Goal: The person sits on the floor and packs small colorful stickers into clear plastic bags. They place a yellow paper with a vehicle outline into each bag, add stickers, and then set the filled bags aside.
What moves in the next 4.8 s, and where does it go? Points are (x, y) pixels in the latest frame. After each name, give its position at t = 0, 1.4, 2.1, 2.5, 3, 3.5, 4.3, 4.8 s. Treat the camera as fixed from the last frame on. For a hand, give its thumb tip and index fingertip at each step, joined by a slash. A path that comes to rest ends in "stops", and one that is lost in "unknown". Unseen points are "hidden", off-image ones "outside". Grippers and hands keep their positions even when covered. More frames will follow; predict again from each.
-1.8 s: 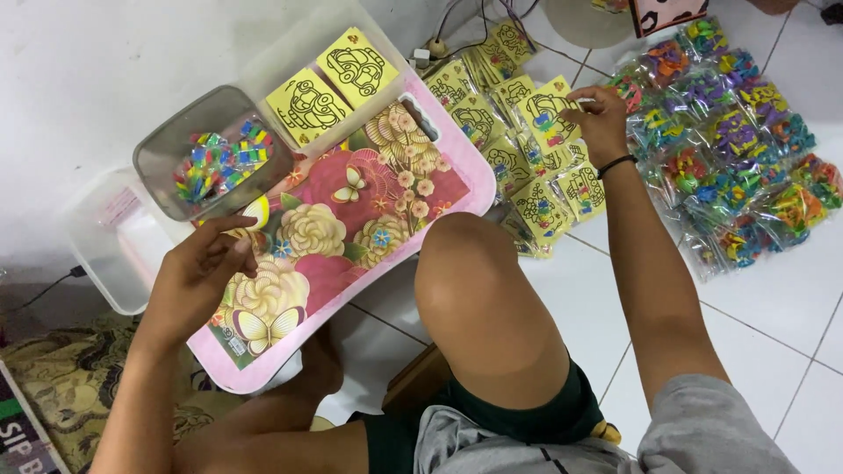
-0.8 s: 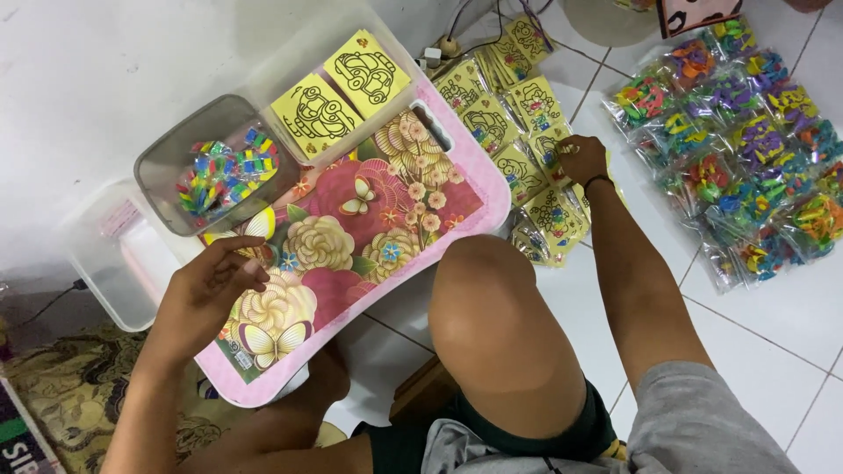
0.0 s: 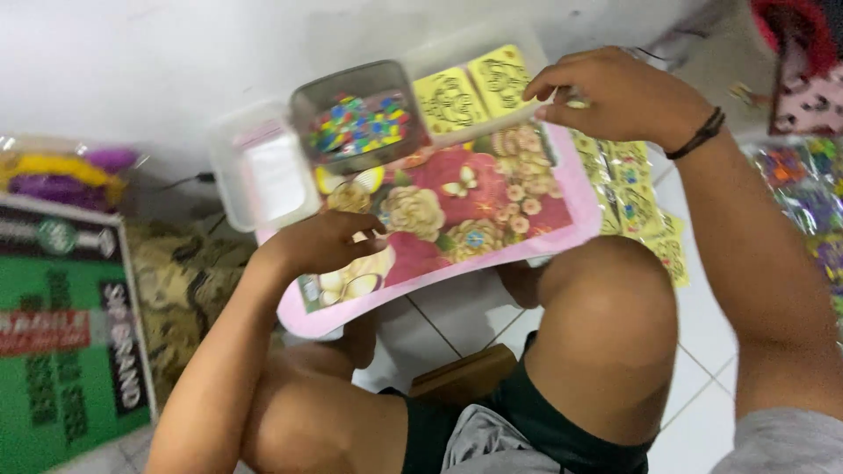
clear plastic bag: hidden hidden (234, 160) (296, 184) (311, 161) (328, 142) (360, 119) (400, 128)
left hand: (379, 245)/(378, 233) (327, 271)/(317, 279) (191, 175)/(220, 149) (255, 211)/(247, 203) (318, 185)/(278, 166) (349, 171)/(326, 152) (366, 152)/(345, 112) (389, 171)/(388, 141)
right hand: (553, 113)/(537, 96) (277, 164)/(277, 171) (280, 157)/(282, 163) (388, 166)/(340, 174) (354, 154)/(349, 151) (361, 158)/(368, 151) (391, 111)/(389, 71) (398, 139)/(384, 80)

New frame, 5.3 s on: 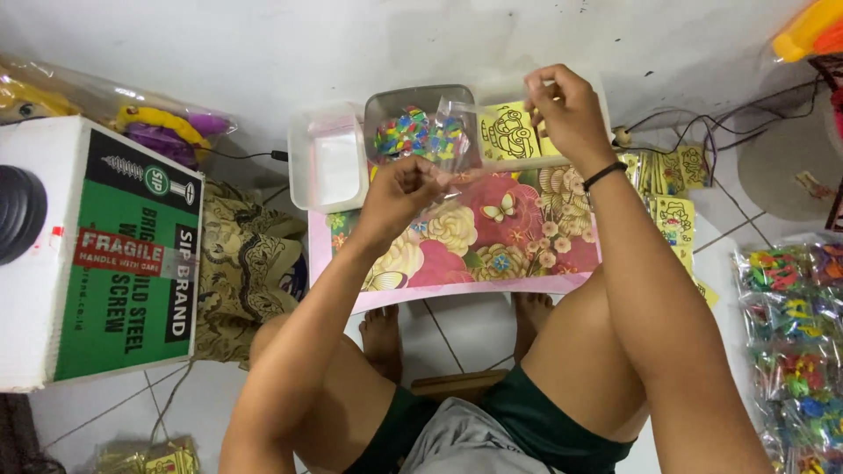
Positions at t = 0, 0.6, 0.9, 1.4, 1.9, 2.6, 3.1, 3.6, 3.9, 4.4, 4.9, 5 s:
clear plastic bag: (457, 147) (456, 143) (466, 145) (461, 137) (449, 130) (446, 189) (442, 188) (431, 194) stops
yellow card with car outline: (556, 116) (556, 116) (556, 116) (561, 121) (509, 93) (527, 72) (502, 102) (480, 130) (469, 143) (447, 158) (432, 166) (434, 170)
left hand: (440, 187)/(442, 181) (439, 178)/(438, 179) (445, 178)/(446, 180) (442, 171)/(441, 174) (433, 168)/(431, 171) (435, 183)/(430, 200) (414, 188)/(414, 197) (409, 185)/(416, 200) (413, 188)/(422, 198) (420, 188)/(427, 198) (417, 181)/(422, 194) (418, 178)/(426, 190)
right hand: (530, 82)/(524, 86) (529, 149)/(526, 133) (514, 152)/(509, 140) (507, 152)/(511, 136) (525, 98)/(518, 48) (556, 95)/(544, 90) (532, 122)/(525, 90) (512, 130)/(514, 71) (502, 140)/(491, 82) (472, 155)/(459, 108) (460, 155)/(458, 146) (452, 169)/(458, 153)

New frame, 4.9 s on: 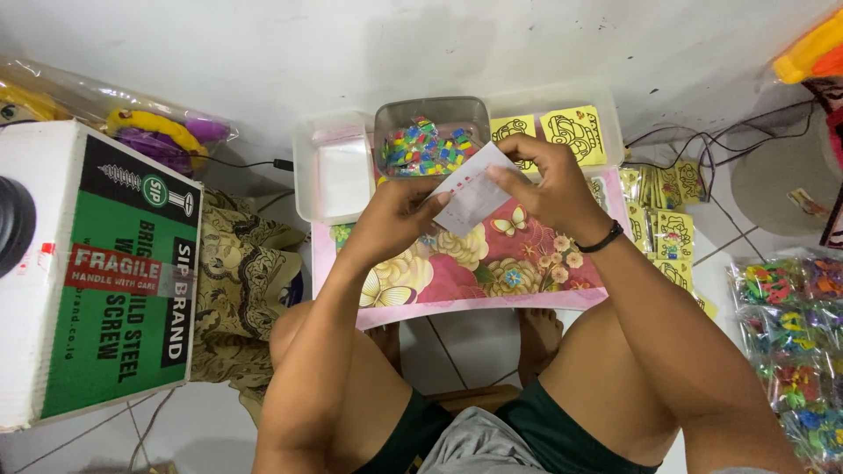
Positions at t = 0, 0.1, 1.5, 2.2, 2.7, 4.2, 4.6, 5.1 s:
clear plastic bag: (461, 211) (461, 211) (451, 147) (490, 168) (488, 173) (397, 145) stops
yellow card with car outline: (473, 188) (475, 192) (479, 168) (472, 170) (466, 175) (378, 150) (372, 151) (378, 153)
left hand: (445, 198)/(448, 212) (446, 195)/(452, 207) (437, 179)/(410, 134) (445, 178)/(451, 160) (443, 183)/(447, 159) (354, 157)/(357, 142) (346, 159)/(351, 144) (353, 162)/(357, 145)
right hand: (491, 173)/(489, 164) (483, 187)/(489, 170) (503, 170)/(496, 138) (493, 158)/(510, 156) (509, 179)/(516, 181) (459, 188)/(467, 190) (468, 179)/(468, 174) (474, 156)/(468, 145)

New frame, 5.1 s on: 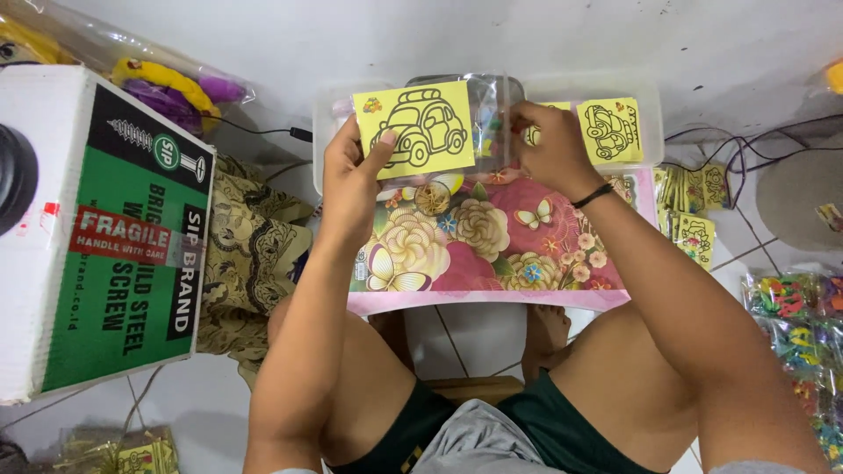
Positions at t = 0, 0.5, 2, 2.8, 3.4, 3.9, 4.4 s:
clear plastic bag: (432, 128) (450, 129) (497, 158) (528, 180) (509, 167) (511, 168) (526, 180)
yellow card with car outline: (415, 129) (429, 131) (478, 157) (510, 180) (491, 167) (493, 170) (506, 181)
small strip of colorful stickers: hidden (547, 132) (530, 147) (518, 168) (497, 152) (500, 159) (504, 167)
left hand: (385, 135)/(390, 117) (401, 133)/(407, 114) (448, 157)/(459, 134) (476, 180)/(488, 151) (470, 162)/(473, 151) (472, 166)/(473, 156) (487, 179)/(488, 163)
right hand: (508, 141)/(504, 129) (557, 133)/(556, 141) (538, 160)/(545, 155) (526, 173)/(543, 166) (534, 169)/(546, 174) (532, 173)/(546, 180) (526, 171)/(534, 155)

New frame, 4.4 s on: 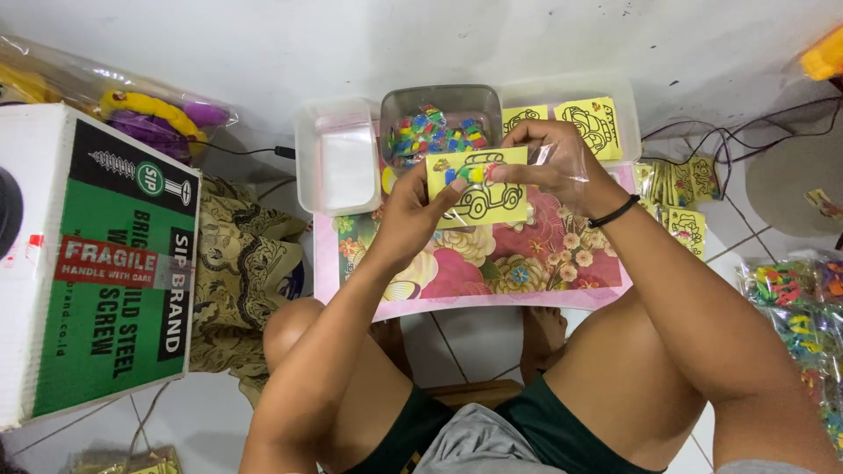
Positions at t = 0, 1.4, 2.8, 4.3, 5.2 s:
clear plastic bag: (495, 184) (424, 149) (432, 161) (418, 158) (477, 176)
yellow card with car outline: (477, 187) (412, 153) (417, 164) (402, 161) (458, 178)
small strip of colorful stickers: (473, 174) (392, 138) (400, 148) (382, 145) (440, 160)
left hand: (457, 186)/(459, 170) (382, 147)/(389, 130) (388, 153)/(399, 141) (373, 154)/(382, 154) (426, 165)/(435, 162)
right hand: (493, 176)/(502, 160) (464, 191)/(496, 201) (428, 200)/(428, 197) (510, 130)/(507, 127) (495, 160)/(495, 153)

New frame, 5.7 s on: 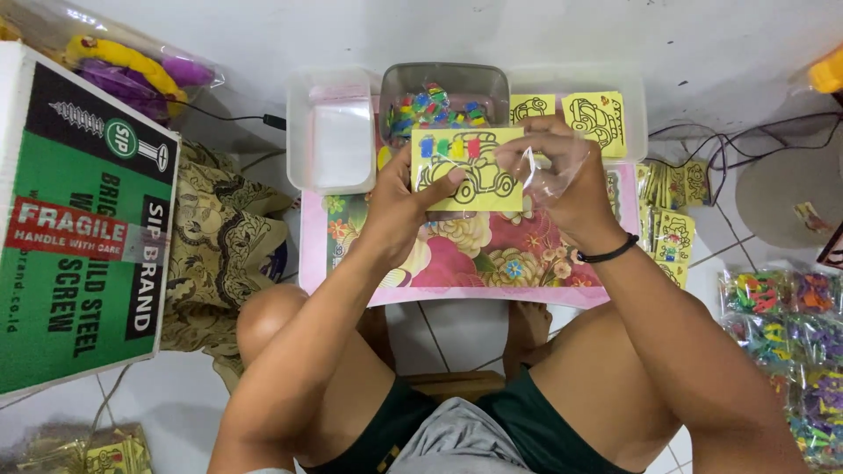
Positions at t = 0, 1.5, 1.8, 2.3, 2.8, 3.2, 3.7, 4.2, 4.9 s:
clear plastic bag: (486, 169) (485, 163) (454, 143) (450, 131) (504, 123) (482, 153) (466, 149) (477, 165) (481, 156)
yellow card with car outline: (468, 169) (467, 166) (444, 145) (438, 136) (497, 136) (486, 169) (469, 166) (477, 187) (481, 177)
small strip of colorful stickers: (450, 147) (449, 147) (423, 130) (411, 126) (464, 149) (469, 196) (458, 196) (456, 210) (458, 202)
left hand: (460, 175)/(447, 151) (433, 163)/(438, 148) (413, 147)/(415, 130) (403, 147)/(402, 133) (459, 171)/(464, 163) (448, 168)/(457, 159) (429, 150)/(442, 160) (443, 164)/(445, 165) (436, 150)/(450, 159)
right hand: (501, 162)/(500, 150) (562, 119)/(527, 134) (548, 128)/(538, 133) (488, 179)/(488, 171) (508, 141)/(515, 144) (497, 165)/(521, 182) (521, 148)/(512, 143) (510, 174)/(499, 126) (520, 161)/(517, 118)

